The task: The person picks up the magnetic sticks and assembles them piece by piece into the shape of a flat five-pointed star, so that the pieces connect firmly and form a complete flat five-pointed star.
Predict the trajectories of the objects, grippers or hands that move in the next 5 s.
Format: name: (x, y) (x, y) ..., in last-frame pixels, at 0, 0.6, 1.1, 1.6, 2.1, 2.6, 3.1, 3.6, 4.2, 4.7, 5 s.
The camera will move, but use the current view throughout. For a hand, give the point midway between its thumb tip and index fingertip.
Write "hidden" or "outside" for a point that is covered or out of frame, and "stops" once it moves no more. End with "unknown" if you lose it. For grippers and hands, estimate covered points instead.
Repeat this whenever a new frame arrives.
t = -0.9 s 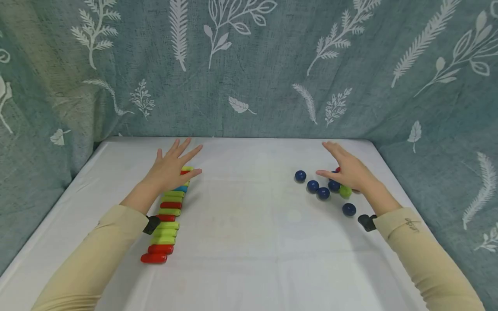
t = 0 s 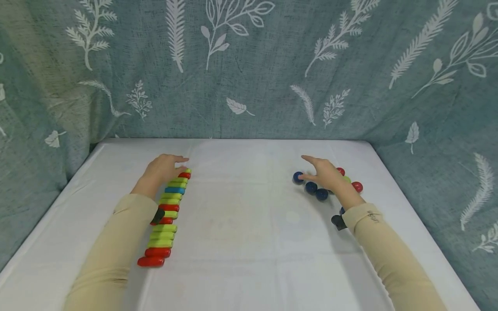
lime green magnetic stick: (185, 170) (184, 170) (185, 170) (188, 168) (200, 167) (218, 174) (234, 176) (246, 179) (247, 181) (253, 184) (253, 188)
dark blue magnetic ball: (298, 178) (299, 178) (294, 176) (286, 175) (280, 175) (271, 175) (264, 176) (258, 176) stops
left hand: (180, 165) (176, 167) (175, 167) (179, 166) (191, 165) (208, 172) (225, 175) (236, 177) (236, 180) (241, 186) (240, 184)
right hand: (290, 166) (286, 175) (282, 174) (275, 174) (269, 174) (260, 174) (253, 174) (248, 175) stops

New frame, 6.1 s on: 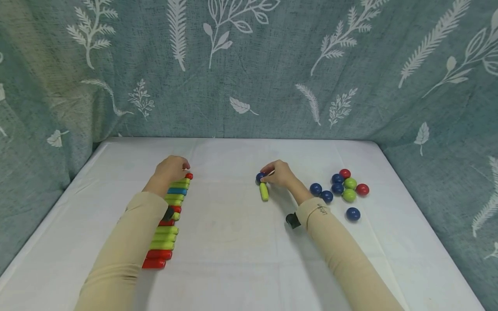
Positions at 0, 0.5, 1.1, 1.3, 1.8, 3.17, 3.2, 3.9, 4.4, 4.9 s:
lime green magnetic stick: (264, 192) (266, 192) (267, 191) (267, 191) (267, 191) (268, 190) (268, 190) (268, 186) (267, 183) (260, 181)
dark blue magnetic ball: (261, 178) (261, 179) (261, 178) (261, 178) (261, 178) (261, 178) (261, 178) (256, 178) (254, 177) (247, 177)
red magnetic stick: (188, 175) (187, 175) (209, 173) (220, 173) (243, 177) (252, 179) (252, 179) hidden hidden (235, 193)
left hand: (181, 170) (180, 173) (201, 172) (212, 172) (234, 176) (246, 175) (247, 175) (249, 177) (247, 176) (240, 176)
right hand: (251, 176) (251, 176) (251, 176) (252, 176) (251, 175) (252, 175) (252, 175) (270, 167) (290, 172) (300, 180)

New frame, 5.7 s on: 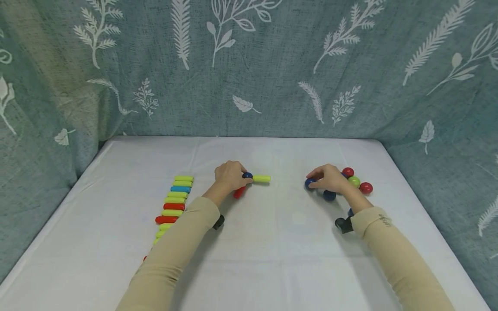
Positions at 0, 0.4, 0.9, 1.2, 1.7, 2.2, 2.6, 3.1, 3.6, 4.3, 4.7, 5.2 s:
lime green magnetic stick: (261, 179) (261, 179) (262, 179) (262, 180) (262, 180) (262, 181) (262, 181) (258, 180) (251, 180) (249, 183) (248, 186) (249, 187)
dark blue magnetic ball: (247, 177) (247, 177) (248, 177) (248, 177) (248, 177) (248, 180) (248, 182) (247, 184) (247, 191) (251, 198) (251, 199) (250, 202)
red magnetic stick: (240, 191) (240, 191) (241, 191) (242, 192) (241, 193) (244, 195) (246, 198) (249, 200) (258, 201) (266, 200) stops
dark blue magnetic ball: (310, 184) (298, 183) (283, 182) (276, 181) (276, 180) (276, 180) (275, 178) (270, 173) (254, 170) (247, 173) stops
left hand: (239, 176) (239, 177) (240, 178) (240, 178) (239, 177) (240, 179) (242, 180) (241, 184) (240, 189) (244, 193) (229, 186) (186, 172)
right hand: (297, 181) (286, 180) (271, 179) (265, 178) (264, 177) (264, 176) (264, 173) (263, 174) (258, 190) (262, 199) stops

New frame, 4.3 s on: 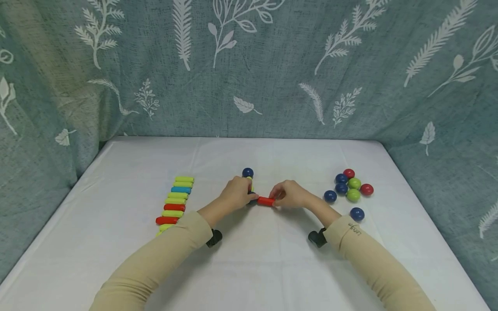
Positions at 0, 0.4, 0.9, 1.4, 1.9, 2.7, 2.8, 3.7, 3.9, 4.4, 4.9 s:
lime green magnetic stick: (250, 184) (249, 187) (249, 188) (248, 190) (248, 191) (247, 192) (246, 191) (248, 193) (249, 193) (255, 194) (259, 196)
dark blue magnetic ball: (251, 199) (251, 201) (251, 203) (251, 205) (249, 206) (249, 206) (249, 206) (253, 207) (257, 206) (268, 200) (274, 198)
red magnetic stick: (266, 201) (266, 203) (267, 205) (266, 207) (265, 208) (264, 209) (264, 209) (268, 207) (272, 203) (278, 192) (279, 188)
dark blue magnetic ball: (247, 174) (247, 175) (248, 177) (247, 179) (246, 180) (246, 180) (246, 180) (245, 179) (244, 179) (242, 185) (245, 192)
lime green magnetic stick: (184, 179) (184, 179) (184, 179) (198, 174) (211, 170) (256, 168) (257, 170) (255, 175) (254, 174) (247, 173) (243, 177)
left hand: (244, 195) (229, 187) (186, 173) unknown
right hand: (262, 200) (262, 202) (262, 204) (262, 206) (261, 208) (260, 207) (260, 207) (263, 205) (265, 202) (268, 190) (264, 192)

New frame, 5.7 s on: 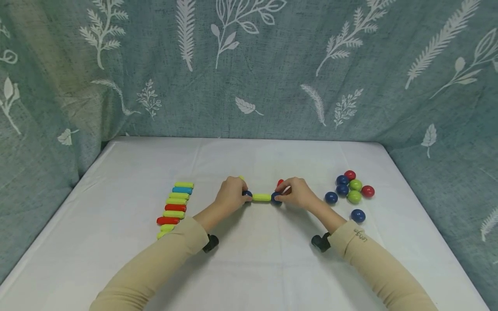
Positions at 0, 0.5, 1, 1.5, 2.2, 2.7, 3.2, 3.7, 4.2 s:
lime green magnetic stick: (261, 198) (262, 199) (262, 200) (261, 203) (257, 208) (256, 209) (257, 209) (259, 206) (261, 201)
dark blue magnetic ball: (277, 199) (277, 201) (276, 201) (276, 208) (268, 219) (268, 221) (268, 220) (272, 215) (277, 204)
red magnetic stick: (280, 186) (281, 188) (281, 189) (283, 197) (282, 213) (282, 214) (282, 214) (284, 207) (284, 191)
lime green magnetic stick: (242, 180) (243, 181) (244, 182) (247, 183) (254, 185) (255, 185) (255, 185) (253, 185) (246, 182)
dark blue magnetic ball: (331, 198) (331, 198) (331, 198) (320, 192) (273, 175) (261, 174) (261, 174) (256, 174) (244, 173)
right hand: (265, 194) (276, 187) (314, 189) (306, 190) (263, 174) (251, 172) (252, 171) (265, 182) (268, 194)

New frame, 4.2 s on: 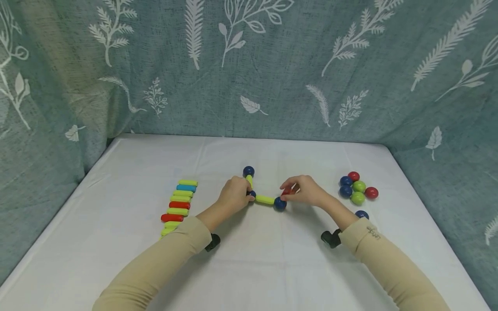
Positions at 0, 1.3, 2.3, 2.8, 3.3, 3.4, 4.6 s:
lime green magnetic stick: (265, 200) (267, 203) (267, 203) (267, 202) (267, 202) (267, 202) (276, 201)
dark blue magnetic ball: (280, 204) (282, 203) (283, 203) (283, 203) (282, 203) (283, 203) (289, 195)
dark blue magnetic ball: (251, 196) (251, 201) (252, 201) (252, 201) (251, 201) (251, 201) (262, 207)
lime green magnetic stick: (250, 181) (248, 187) (248, 187) (248, 187) (248, 187) (248, 188) (250, 196)
dark blue magnetic ball: (248, 172) (245, 176) (245, 176) (246, 176) (246, 176) (246, 176) (241, 186)
lime green magnetic stick: (188, 182) (188, 182) (221, 169) (236, 163) (256, 165) (256, 168) (247, 175)
left hand: (243, 194) (216, 186) unknown

